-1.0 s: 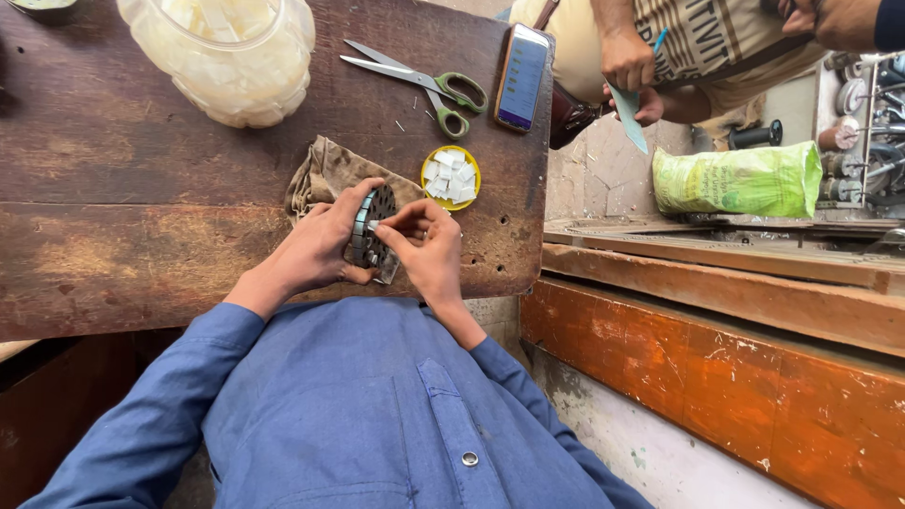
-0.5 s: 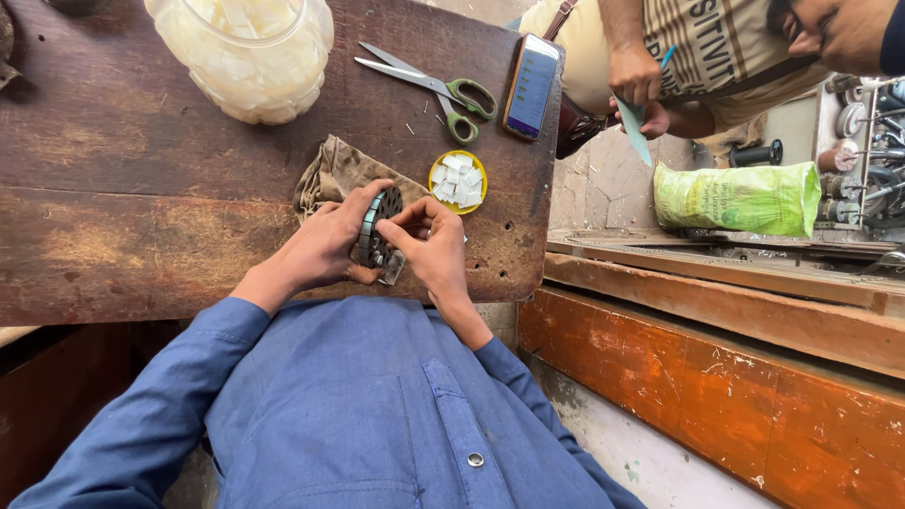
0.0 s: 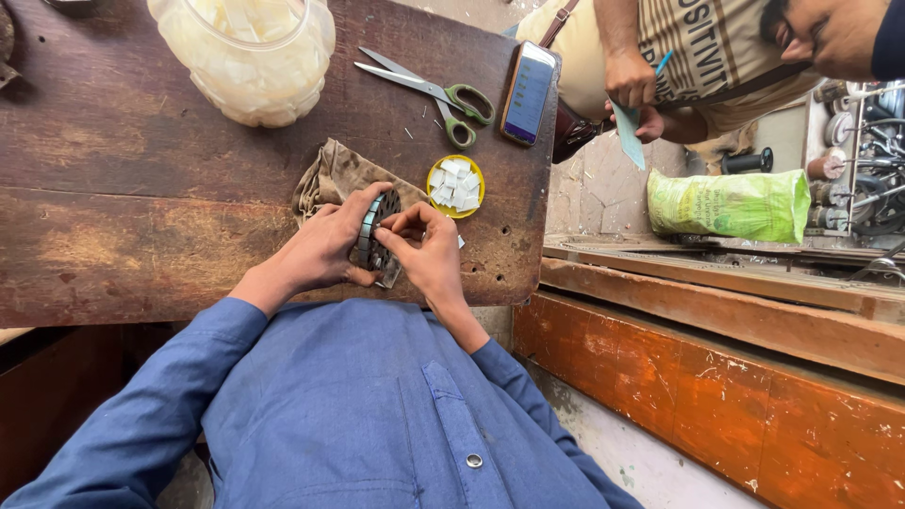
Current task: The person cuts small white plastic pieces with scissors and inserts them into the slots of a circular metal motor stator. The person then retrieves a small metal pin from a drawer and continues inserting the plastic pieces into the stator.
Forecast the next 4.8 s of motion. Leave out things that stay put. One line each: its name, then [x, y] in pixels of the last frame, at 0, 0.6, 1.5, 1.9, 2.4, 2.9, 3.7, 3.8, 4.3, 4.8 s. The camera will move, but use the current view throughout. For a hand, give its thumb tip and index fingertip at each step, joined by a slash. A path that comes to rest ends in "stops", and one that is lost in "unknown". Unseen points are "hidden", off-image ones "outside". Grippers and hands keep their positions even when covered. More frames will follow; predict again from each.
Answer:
circular metal motor stator: [378, 229] [387, 233] [429, 223] [424, 225] [427, 224] [427, 223] [411, 224] stops
left hand: [372, 287]/[387, 183] [388, 290]/[399, 186] [427, 272]/[432, 210] [427, 272]/[430, 220] [433, 271]/[421, 214] [426, 270]/[425, 221] [402, 269]/[404, 218] [400, 267]/[398, 216] [400, 270]/[395, 218] [389, 269]/[386, 212]
right hand: [382, 232]/[393, 224] [401, 231]/[411, 228] [442, 242]/[459, 226] [438, 241]/[458, 222] [433, 244]/[459, 217] [433, 243]/[462, 213] [403, 265]/[442, 202] [399, 264]/[435, 201] [402, 258]/[420, 213] [409, 255]/[416, 223]

